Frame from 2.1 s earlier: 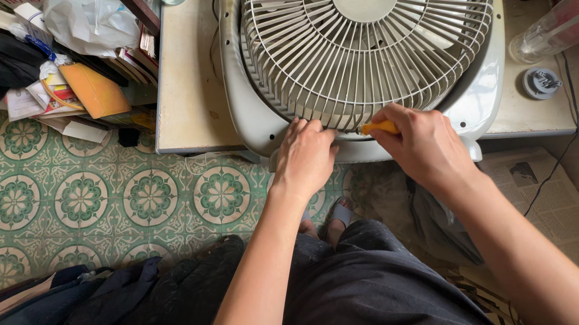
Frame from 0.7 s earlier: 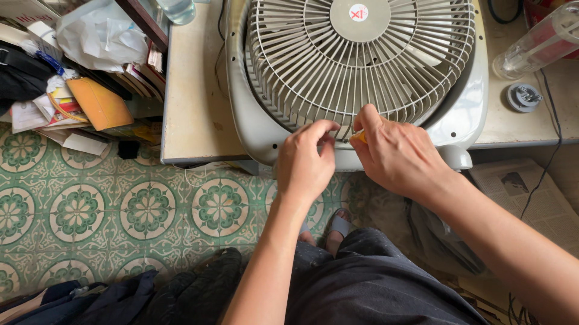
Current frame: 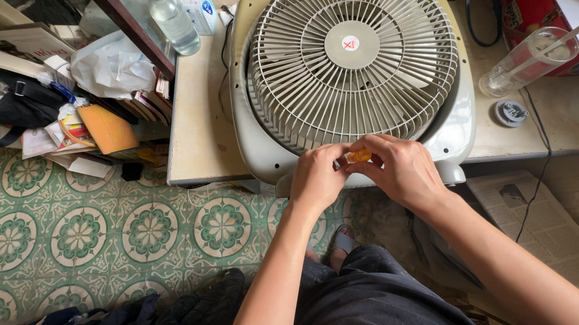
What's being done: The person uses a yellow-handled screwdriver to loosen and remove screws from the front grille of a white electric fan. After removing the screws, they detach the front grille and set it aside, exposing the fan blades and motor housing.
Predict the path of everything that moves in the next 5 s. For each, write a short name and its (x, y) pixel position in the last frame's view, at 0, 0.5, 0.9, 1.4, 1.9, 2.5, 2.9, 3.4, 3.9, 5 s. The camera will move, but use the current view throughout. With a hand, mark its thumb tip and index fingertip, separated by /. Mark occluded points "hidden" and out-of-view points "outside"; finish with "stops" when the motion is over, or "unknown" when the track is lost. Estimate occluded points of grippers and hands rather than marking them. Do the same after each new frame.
left hand: (352, 163)/(355, 145) (356, 158)/(358, 143) (359, 159)/(360, 150) (358, 157)/(356, 152) (362, 163)/(361, 148) (358, 165)/(362, 148) stops
right hand: (354, 167)/(352, 149) (348, 165)/(368, 141) (351, 156)/(383, 160) (351, 159)/(374, 154) (356, 162)/(374, 151) (369, 164)/(376, 156) (371, 166)/(362, 155) (376, 170)/(348, 151) (378, 167)/(343, 148) (356, 164)/(377, 152)

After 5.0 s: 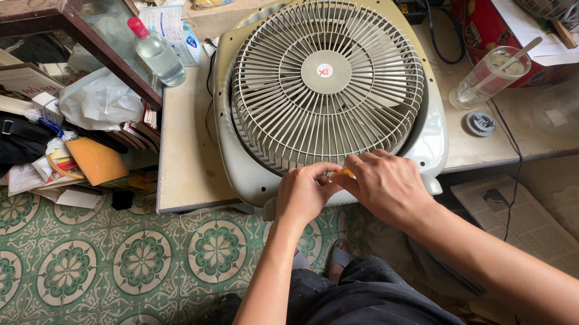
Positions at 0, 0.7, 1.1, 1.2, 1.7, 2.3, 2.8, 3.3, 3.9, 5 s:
right hand: (336, 181)/(355, 169) (346, 180)/(355, 167) (355, 178)/(353, 166) (356, 182)/(352, 169) (356, 180)/(334, 172) (344, 189)/(326, 167) (334, 176)/(357, 169) (343, 177)/(355, 166) (353, 179)/(333, 165) (329, 186)/(354, 169)

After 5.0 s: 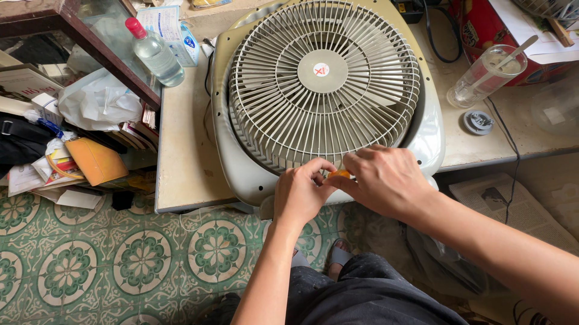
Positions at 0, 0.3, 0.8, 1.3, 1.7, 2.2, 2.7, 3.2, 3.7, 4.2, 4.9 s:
left hand: (339, 181)/(332, 172) (339, 184)/(332, 171) (343, 183)/(335, 165) (341, 182)/(336, 165) (342, 182)/(332, 170) (338, 181)/(329, 173) (336, 183)/(329, 168) (332, 188)/(328, 170) (337, 185)/(331, 173) (332, 182)/(329, 178) (319, 183)/(316, 178)
right hand: (327, 186)/(352, 170) (330, 182)/(351, 168) (341, 182)/(353, 167) (352, 176)/(338, 168) (345, 186)/(331, 174) (327, 182)/(352, 171) (330, 183)/(344, 170) (340, 184)/(332, 173) (335, 194)/(325, 174) (323, 184)/(354, 181) (334, 193)/(345, 178)

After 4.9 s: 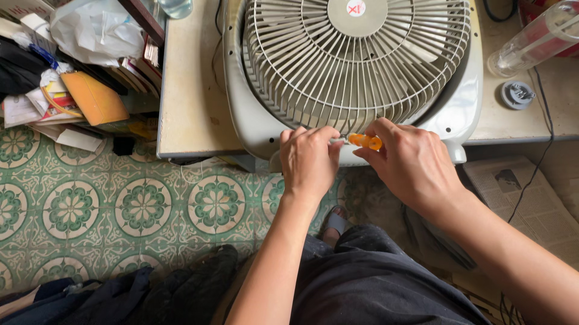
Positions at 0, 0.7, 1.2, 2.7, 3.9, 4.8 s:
yellow-handled screwdriver: (359, 140) (360, 144) (365, 140) (347, 149) (326, 141) (323, 140)
left hand: (340, 141)/(337, 135) (331, 147)/(334, 140) (332, 146)/(334, 137) (337, 122)/(345, 138) (317, 105)/(324, 121) (314, 104)/(321, 120)
right hand: (359, 152)/(373, 137) (370, 162)/(368, 145) (382, 153)/(373, 138) (360, 170)/(360, 154) (364, 142)/(349, 132) (356, 143)/(352, 143)

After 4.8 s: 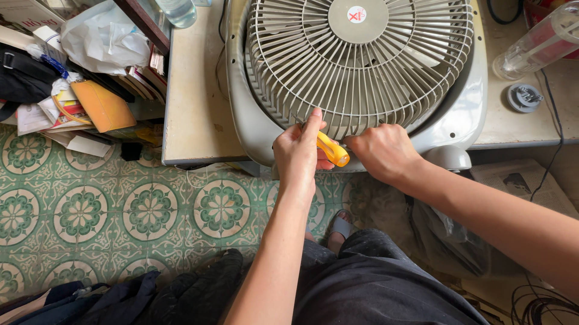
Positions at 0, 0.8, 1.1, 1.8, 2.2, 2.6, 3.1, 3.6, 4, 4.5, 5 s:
yellow-handled screwdriver: (327, 145) (332, 147) (331, 147) (335, 147) (348, 151) (373, 149) (407, 148) (437, 145) (462, 145) (498, 135) (515, 123)
small metal screw: (343, 144) (341, 141) (340, 141) (356, 134) (391, 117) (422, 114) (458, 114) (500, 115) (533, 112) (566, 111) outside
left hand: (317, 110)/(325, 126) (323, 112)/(329, 128) (322, 111)/(329, 127) (326, 109)/(333, 125) (340, 107)/(348, 126) (369, 102)/(373, 125) (410, 96)/(410, 121) (446, 93)/(441, 118) (477, 91)/(471, 116) (523, 81)/(514, 109) (541, 70)/(530, 98)
right hand: (361, 147)/(357, 148) (360, 148)/(354, 146) (359, 148)/(350, 142) (363, 138)/(363, 131) (395, 124)/(397, 115) (431, 117)/(430, 113) (472, 116)/(470, 122) (518, 116)/(513, 120) (541, 120)/(536, 122) (571, 115)/(568, 122) outside

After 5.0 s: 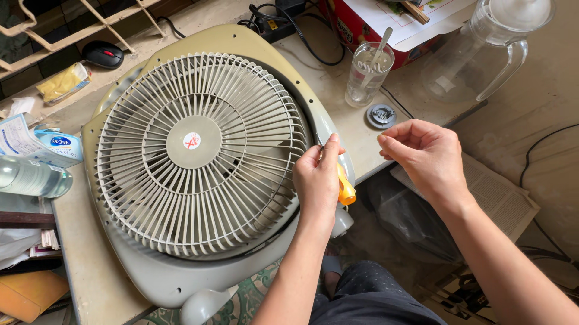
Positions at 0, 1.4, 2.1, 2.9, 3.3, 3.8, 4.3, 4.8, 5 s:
yellow-handled screwdriver: (342, 181) (364, 152) (378, 143) (379, 141) (379, 141) (377, 141) (377, 141) (369, 127) (361, 130)
small metal screw: (380, 138) hidden (390, 100) (388, 99) (386, 101) (383, 103) hidden hidden hidden
left hand: (334, 136)/(344, 155) (359, 111)/(367, 132) (373, 102)/(379, 123) (374, 100)/(379, 122) (373, 101)/(379, 122) (371, 101)/(378, 121) (372, 98)/(378, 121) (356, 86)/(372, 103) (346, 85)/(361, 105)
right hand: (383, 138)/(385, 139) (407, 95)/(413, 103) (395, 100)/(401, 96) (390, 100)/(392, 97) (390, 102)/(391, 100) (387, 105)/(388, 100) (395, 94)/(397, 91) (409, 93)/(414, 91) (400, 101)/(399, 102)

